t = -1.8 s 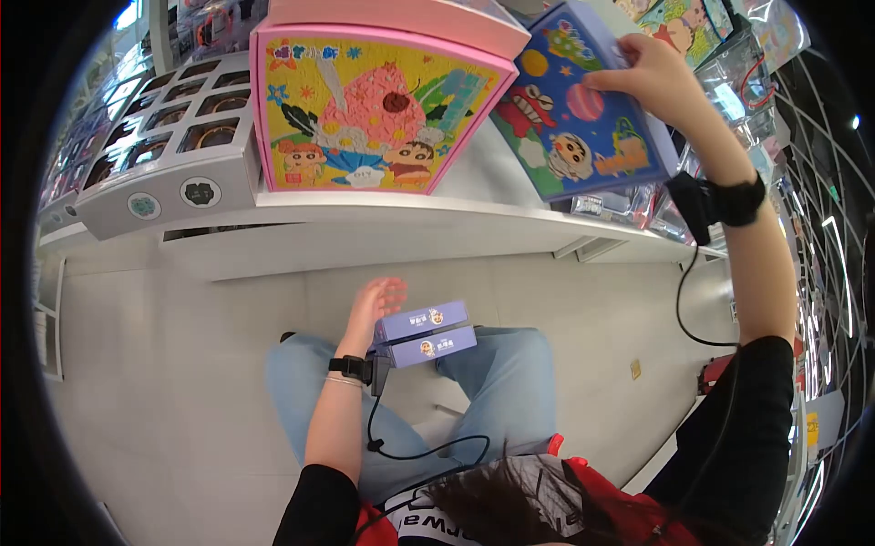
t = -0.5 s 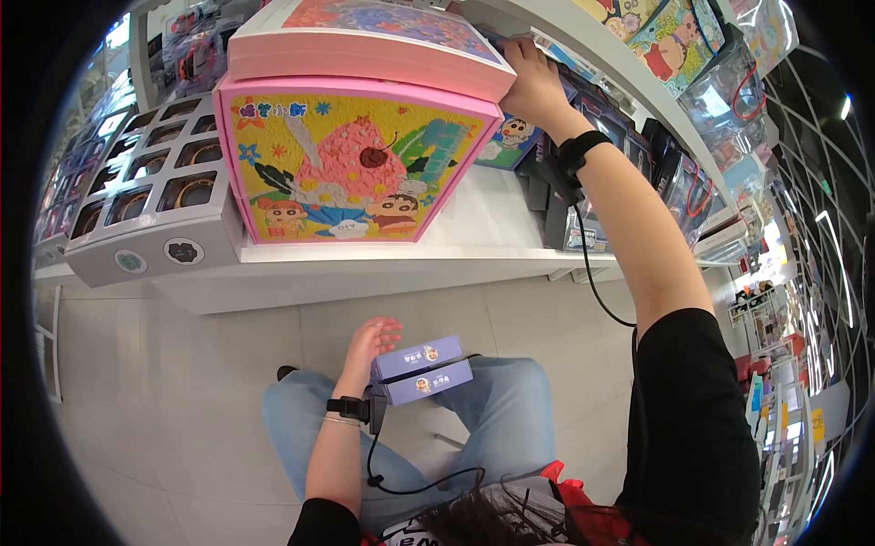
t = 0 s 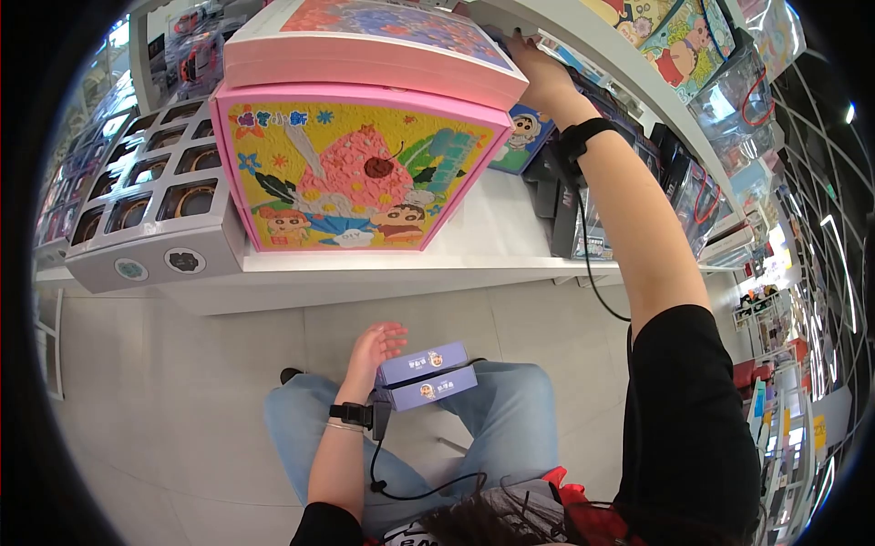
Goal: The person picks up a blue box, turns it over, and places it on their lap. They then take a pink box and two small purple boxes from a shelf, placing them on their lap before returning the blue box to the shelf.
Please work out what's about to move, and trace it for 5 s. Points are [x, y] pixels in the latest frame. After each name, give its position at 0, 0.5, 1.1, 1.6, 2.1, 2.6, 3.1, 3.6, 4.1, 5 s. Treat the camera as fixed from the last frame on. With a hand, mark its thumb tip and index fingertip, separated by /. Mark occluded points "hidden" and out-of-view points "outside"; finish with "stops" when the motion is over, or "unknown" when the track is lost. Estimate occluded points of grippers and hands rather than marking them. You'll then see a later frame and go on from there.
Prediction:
blue cartoon space box: [525, 128] [528, 133] [529, 128] [532, 128] [529, 126] [530, 139] [525, 143] [527, 138] [535, 116] [540, 75]
right hand: [502, 99]/[510, 34] [497, 100]/[501, 39] [495, 93]/[501, 42] [497, 94]/[485, 30] [490, 88]/[481, 29] [485, 89]/[489, 37] [480, 73]/[494, 37] [480, 78]/[490, 34] [483, 74]/[494, 22] [488, 58]/[473, 21]

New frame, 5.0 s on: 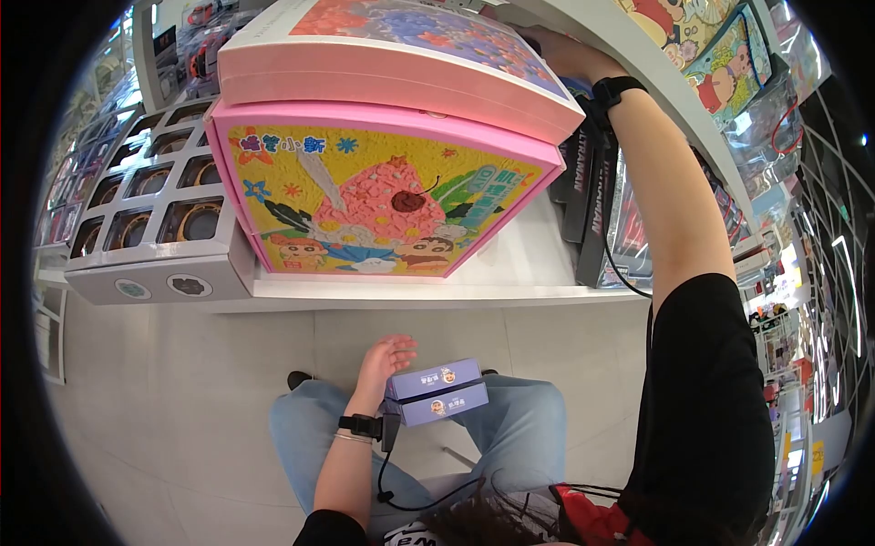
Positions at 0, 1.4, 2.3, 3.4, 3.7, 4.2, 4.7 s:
blue cartoon space box: [574, 90] hidden hidden [628, 239] [628, 239] hidden hidden
blue cartoon space box: [433, 378] [433, 378] [442, 367] [545, 379] [603, 344] [655, 288] [627, 213]
left hand: [388, 339]/[408, 340] [397, 371]/[397, 363] [428, 386]/[433, 362] [572, 410]/[568, 361] [668, 356]/[644, 306] [735, 239]/[699, 203] [694, 154]/[656, 119]
right hand: [522, 70]/[507, 28] [545, 367]/[537, 372] [522, 350]/[513, 349] [512, 350]/[505, 350] stops

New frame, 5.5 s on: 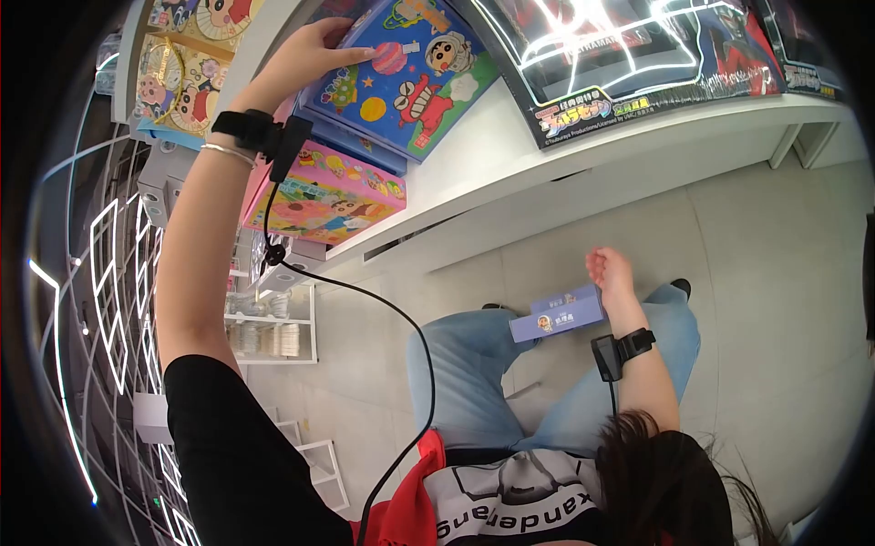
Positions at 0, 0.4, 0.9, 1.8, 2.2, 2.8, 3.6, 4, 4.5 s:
blue cartoon space box: [399, 79] [405, 60] [408, 54] hidden hidden [451, 61] stops
blue cartoon space box: [556, 319] [556, 319] [556, 319] [556, 319] [566, 314] [524, 305] [338, 162] [374, 149] [393, 224]
left hand: [366, 53]/[353, 27] [368, 46]/[365, 9] [367, 31]/outside [469, 267]/[472, 234] [552, 338]/[553, 305] [503, 324]/[500, 293] [232, 189]/[218, 134] [287, 174]/[287, 92] [276, 215]/[265, 159]

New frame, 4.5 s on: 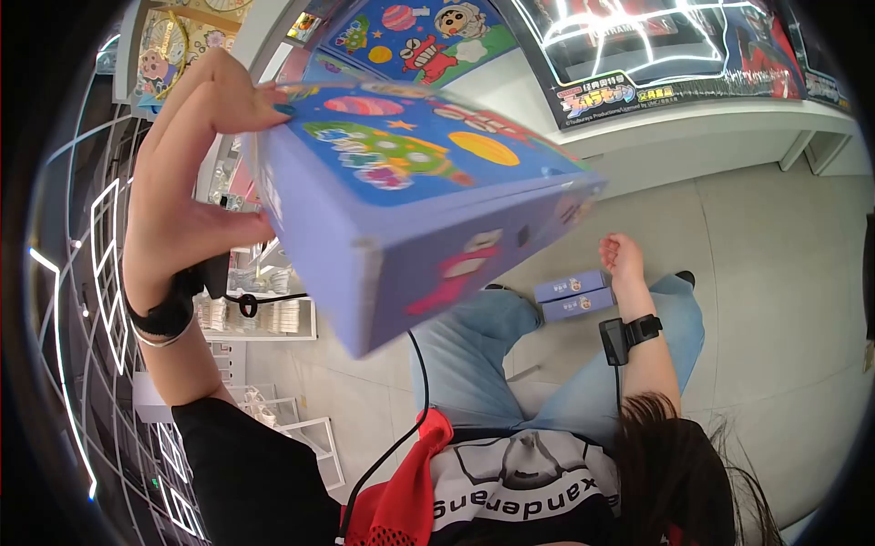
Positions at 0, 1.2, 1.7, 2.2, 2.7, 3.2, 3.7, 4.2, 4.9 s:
blue cartoon space box: [417, 198] [409, 90] [414, 74] [413, 63] [431, 42] [435, 44] hidden hidden hidden
left hand: [286, 186]/[277, 122] [352, 7]/[360, 9] [375, 23]/[361, 9] [361, 31]/[367, 3] [380, 33]/outside [397, 41]/outside [547, 309]/[568, 298] [546, 300]/[552, 288] [563, 308]/[562, 302]

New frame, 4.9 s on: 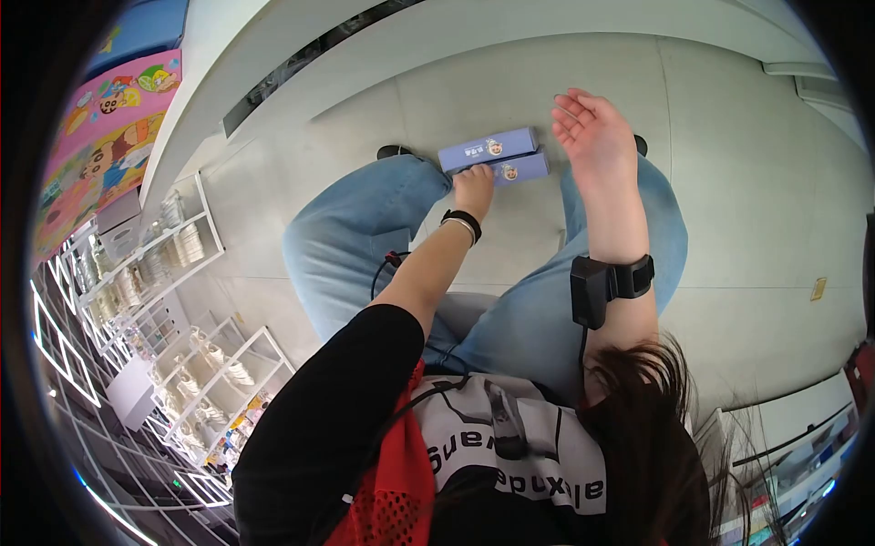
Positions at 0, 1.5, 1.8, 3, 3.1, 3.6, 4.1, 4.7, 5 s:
blue cartoon space box: [509, 172] [270, 236] hidden hidden hidden hidden hidden hidden hidden
blue cartoon space box: [487, 149] [487, 149] [487, 149] [487, 149] [487, 149] [487, 149] [487, 149] [504, 144] [503, 157]
left hand: [483, 179]/[480, 171] [221, 399]/[144, 355] unknown
right hand: [585, 95]/[569, 92] [620, 103]/[611, 96] [614, 102]/[606, 97] [607, 99]/[598, 93] [606, 100]/[598, 94] [604, 98]/[596, 94] [611, 99]/[601, 93] [622, 105]/[607, 100] [619, 105]/[606, 99]

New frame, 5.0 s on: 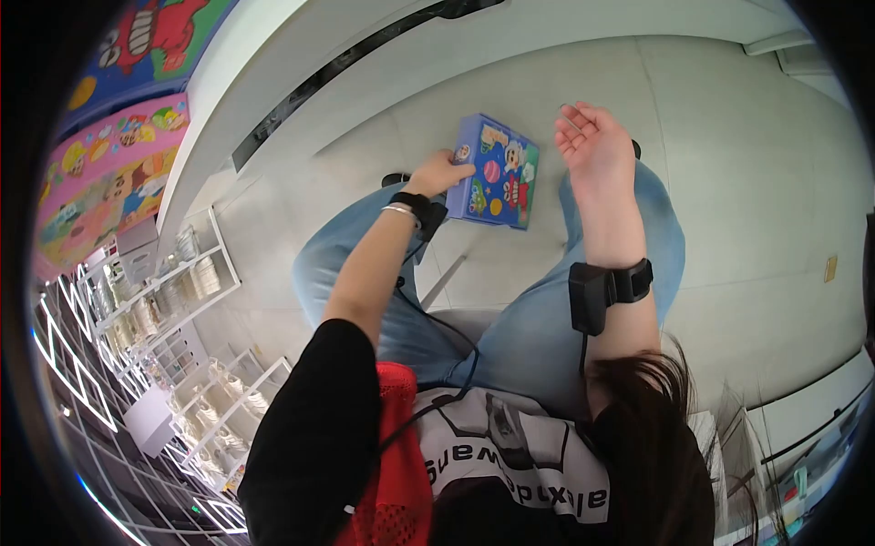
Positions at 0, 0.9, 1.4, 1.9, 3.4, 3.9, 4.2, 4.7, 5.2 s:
blue cartoon space box: [495, 175] [361, 276] [62, 282] hidden hidden hidden hidden hidden hidden
left hand: [472, 171]/[455, 169] [265, 332]/[263, 288] unknown
right hand: [587, 106]/[575, 103] [586, 105]/[580, 102] [582, 104]/[575, 101] [577, 104]/[571, 101] [571, 103]/[565, 101] [569, 101]/[564, 100] [571, 101]/[565, 101] [572, 111]/[566, 116] [434, 150]/[433, 141]

